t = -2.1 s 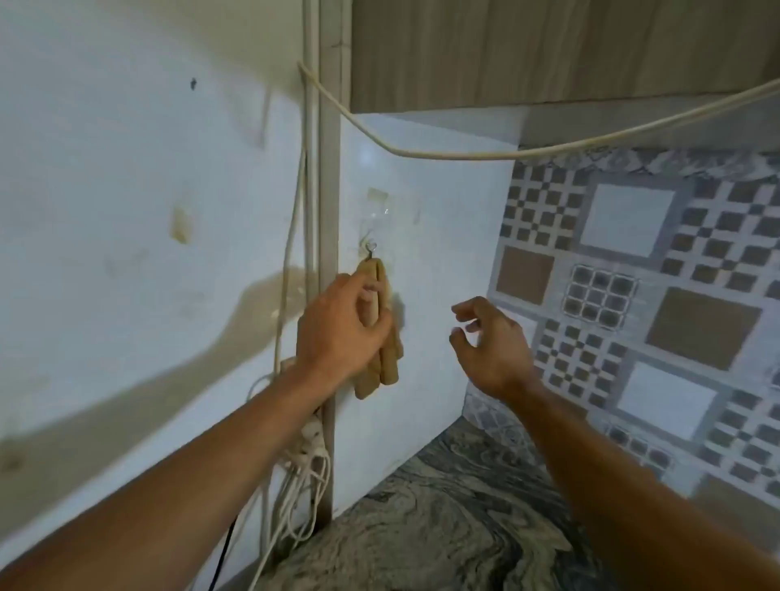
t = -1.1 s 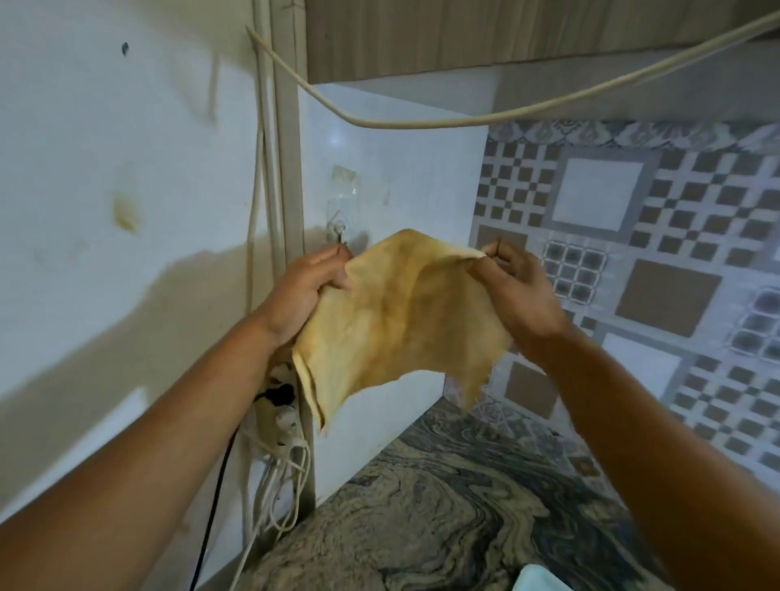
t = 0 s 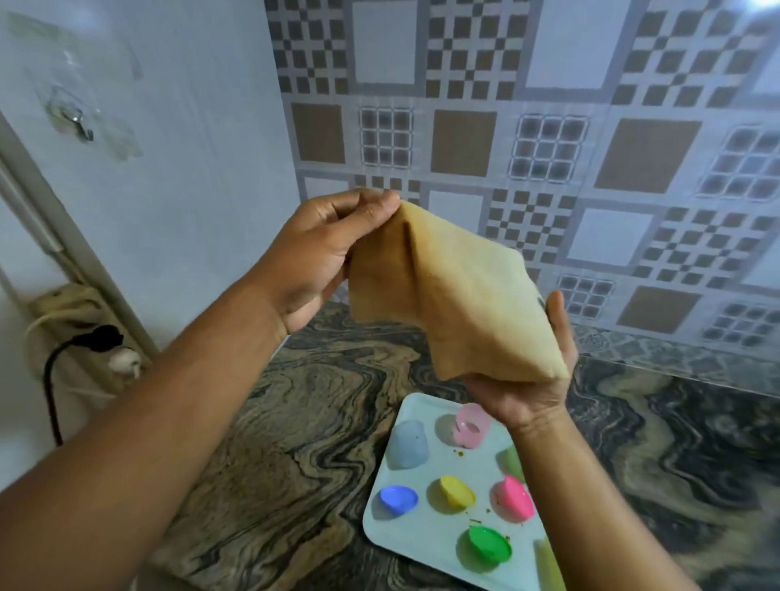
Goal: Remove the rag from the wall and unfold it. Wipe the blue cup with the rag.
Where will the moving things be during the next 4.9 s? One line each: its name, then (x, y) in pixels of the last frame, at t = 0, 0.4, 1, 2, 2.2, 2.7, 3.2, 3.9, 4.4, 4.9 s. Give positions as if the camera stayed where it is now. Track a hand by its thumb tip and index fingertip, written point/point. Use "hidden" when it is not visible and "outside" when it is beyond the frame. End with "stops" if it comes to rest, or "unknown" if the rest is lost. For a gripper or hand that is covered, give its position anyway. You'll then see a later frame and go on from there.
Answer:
tan cloth rag: (451, 292) (422, 322) (395, 374) (460, 404) (463, 419) (494, 404) (537, 466) (559, 523) (565, 479) (558, 468)
translucent blue cup: (408, 444) (408, 444) (408, 444) (408, 444) (408, 444) (408, 444) (408, 444) (418, 436) (462, 405) (475, 406)
left hand: (394, 202)/(405, 219) (396, 227)/(402, 250) (373, 285)/(380, 305) (412, 343)/(402, 349) (431, 363)/(417, 364) (488, 380)/(485, 383) (421, 409)/(426, 398) (420, 464)/(415, 417) (470, 442)/(452, 363) (501, 450)/(466, 369)
right hand: (542, 294)/(479, 284) (572, 316)/(502, 302) (473, 376)/(425, 376) (501, 399)/(516, 395) (494, 401)/(510, 408) (487, 412)/(510, 391) (535, 424)/(543, 408) (549, 468)/(538, 447) (539, 461)/(535, 443) (520, 436)/(548, 442)

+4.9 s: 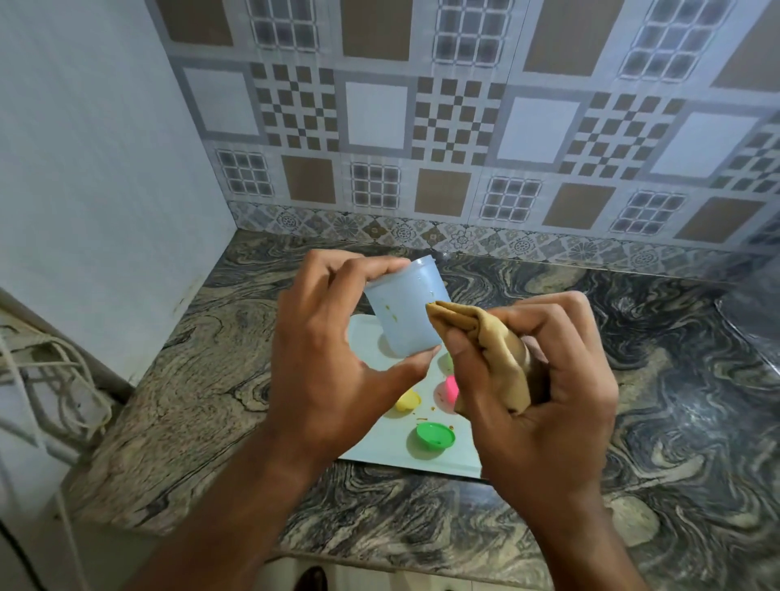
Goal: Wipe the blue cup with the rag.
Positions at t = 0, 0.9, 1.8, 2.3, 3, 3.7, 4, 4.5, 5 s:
tan cloth rag: (494, 353) (501, 352) (501, 287) (496, 337) (508, 295) (518, 342) (518, 329) (541, 303) (525, 341)
translucent blue cup: (407, 306) hidden (471, 249) hidden hidden hidden hidden hidden hidden
left hand: (438, 348)/(396, 270) (441, 330)/(371, 246) (438, 320)/(395, 249) (433, 314)/(367, 238) (448, 323)/(396, 252) (451, 313)/(390, 234) (451, 320)/(414, 239) (445, 329)/(378, 254) (455, 314)/(391, 230)
right hand: (455, 329)/(483, 331) (483, 319)/(493, 334) (471, 253)/(489, 274) (467, 306)/(487, 310) (481, 253)/(492, 273) (487, 308)/(504, 312) (481, 296)/(494, 301) (543, 253)/(546, 279) (506, 302)/(514, 309)

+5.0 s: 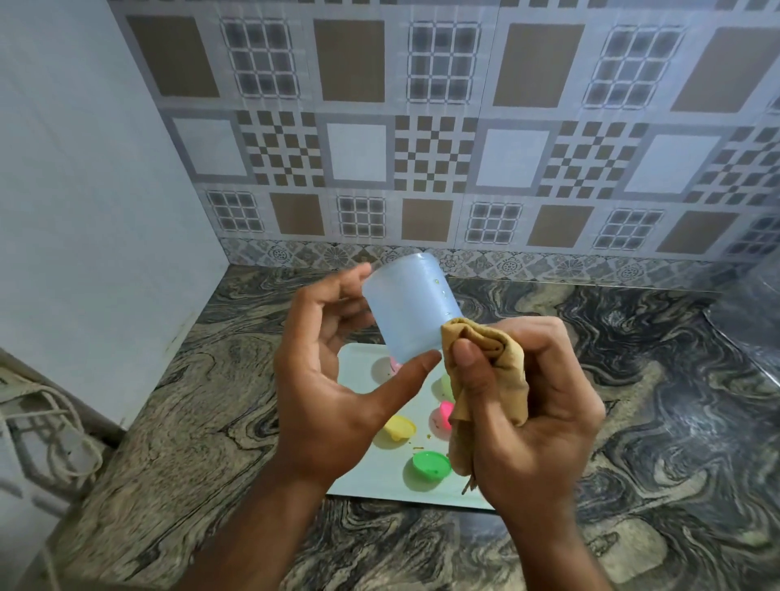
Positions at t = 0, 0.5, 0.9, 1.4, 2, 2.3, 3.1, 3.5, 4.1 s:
tan cloth rag: (494, 375) (497, 337) (491, 369) (493, 371) (494, 354) (480, 356) (477, 357) (458, 382) (446, 348)
translucent blue cup: (412, 306) (413, 324) (396, 309) (414, 312) (411, 306) (410, 301) (383, 314) (374, 305) (346, 341)
left hand: (427, 350)/(363, 271) (429, 360)/(382, 290) (425, 362)/(350, 293) (431, 355)/(385, 275) (426, 356)/(372, 274) (438, 341)/(378, 286) (361, 312)/(406, 298) (399, 331)/(341, 268) (374, 372)/(332, 305)
right hand: (472, 338)/(482, 344) (467, 299)/(475, 315) (492, 317)/(496, 336) (466, 333)/(471, 339) (469, 308)/(479, 326) (449, 323)/(460, 332) (465, 304)/(470, 322) (450, 329)/(452, 350) (444, 297)/(446, 311)

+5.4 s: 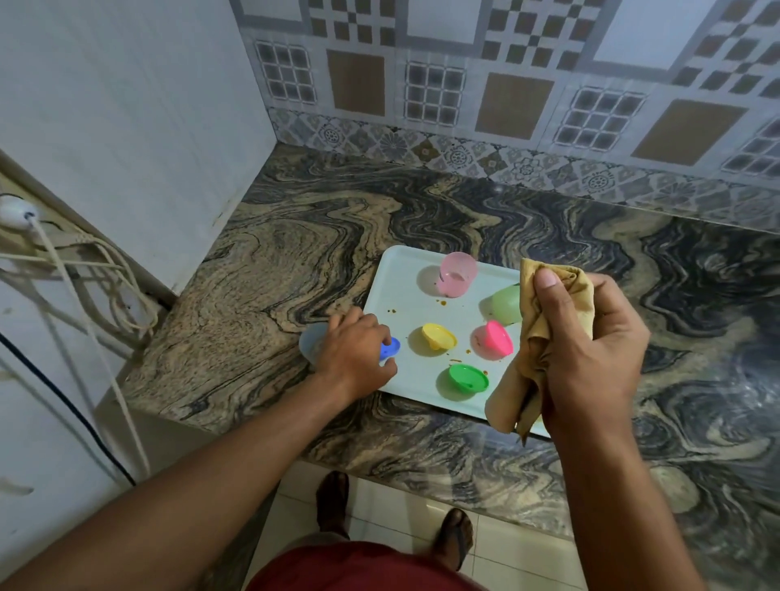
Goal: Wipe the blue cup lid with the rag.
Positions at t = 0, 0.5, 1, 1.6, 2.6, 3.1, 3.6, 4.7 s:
tan cloth rag: (542, 335) (555, 356) (537, 309) (559, 288) (506, 330) (543, 309) (577, 248) (532, 285)
blue spouted cup lid: (388, 349) (410, 282) (456, 280) (469, 307) (463, 226) (467, 240) (481, 273) (460, 239)
left hand: (392, 355)/(386, 343) (393, 281)/(401, 280) (443, 286)/(464, 288) (450, 310)/(448, 302) (510, 283)/(488, 239) (476, 266)/(464, 242) (484, 288)/(481, 257) (470, 260)/(476, 224)
right hand: (547, 278)/(551, 295) (562, 292)/(566, 315) (508, 276)/(524, 293) (566, 219)/(570, 248) (526, 238)/(511, 237) (559, 240)/(567, 272) (565, 196)/(574, 224) (523, 230)/(535, 253)

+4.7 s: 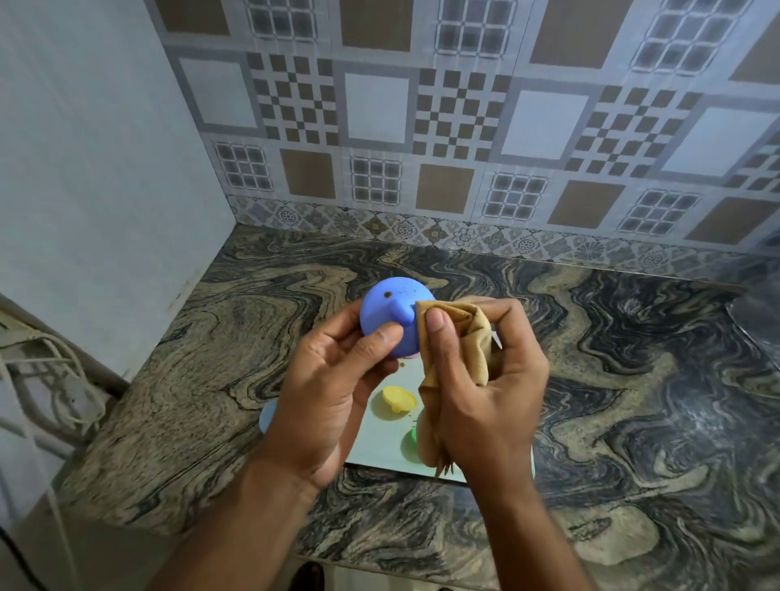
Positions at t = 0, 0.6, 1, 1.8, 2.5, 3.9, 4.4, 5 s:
tan cloth rag: (453, 353) (468, 348) (478, 338) (470, 327) (468, 305) (444, 362) (427, 382) (404, 405)
blue spouted cup lid: (396, 316) (407, 324) (416, 347) (434, 361) (434, 351) (381, 338) (248, 389) (254, 429)
left hand: (401, 337)/(405, 304) (388, 330)/(409, 306) (393, 337)/(418, 324) (410, 369)/(421, 359) (422, 369)/(428, 360) (389, 338)/(369, 327) (269, 376)/(260, 370) (281, 421)/(274, 415)
right hand: (440, 309)/(454, 326) (442, 314)/(458, 325) (443, 305)/(465, 315) (426, 313)/(447, 319) (426, 282)/(450, 298) (423, 321)/(438, 341) (412, 326)/(425, 338) (388, 351)/(403, 363)

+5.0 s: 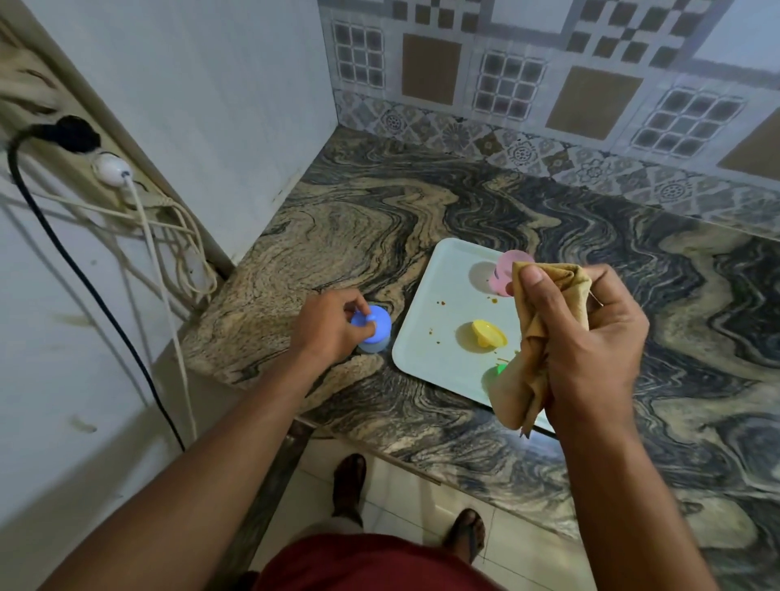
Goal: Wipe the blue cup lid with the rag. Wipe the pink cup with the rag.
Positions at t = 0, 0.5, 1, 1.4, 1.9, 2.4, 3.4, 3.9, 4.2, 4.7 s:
tan cloth rag: (540, 335) (588, 347) (700, 407) (712, 417) (686, 405) (671, 412) (651, 298) (698, 248) (704, 304) (711, 256)
blue spouted cup lid: (373, 325) (389, 326) (426, 309) stops
translucent pink cup: (507, 272) (507, 272) (513, 273) (510, 278) (473, 293) (463, 293) (570, 275) (582, 266) (575, 228) (569, 241)
left hand: (373, 328)/(368, 321) (385, 318)/(379, 298) (505, 293)/(512, 276) (513, 269)/(513, 269) (485, 267)/(478, 275) (465, 320)/(467, 269) (600, 324)/(590, 227) (604, 315)/(573, 208) (606, 274)/(552, 161) (611, 284)/(582, 178)
right hand: (531, 273)/(550, 289) (590, 278)/(606, 298) (713, 343)/(709, 361) (733, 356)/(734, 374) (700, 341)/(700, 357) (700, 345)/(683, 353) (634, 261)/(645, 281) (680, 209)/(694, 240) (731, 244)/(736, 264) (672, 213)/(690, 237)

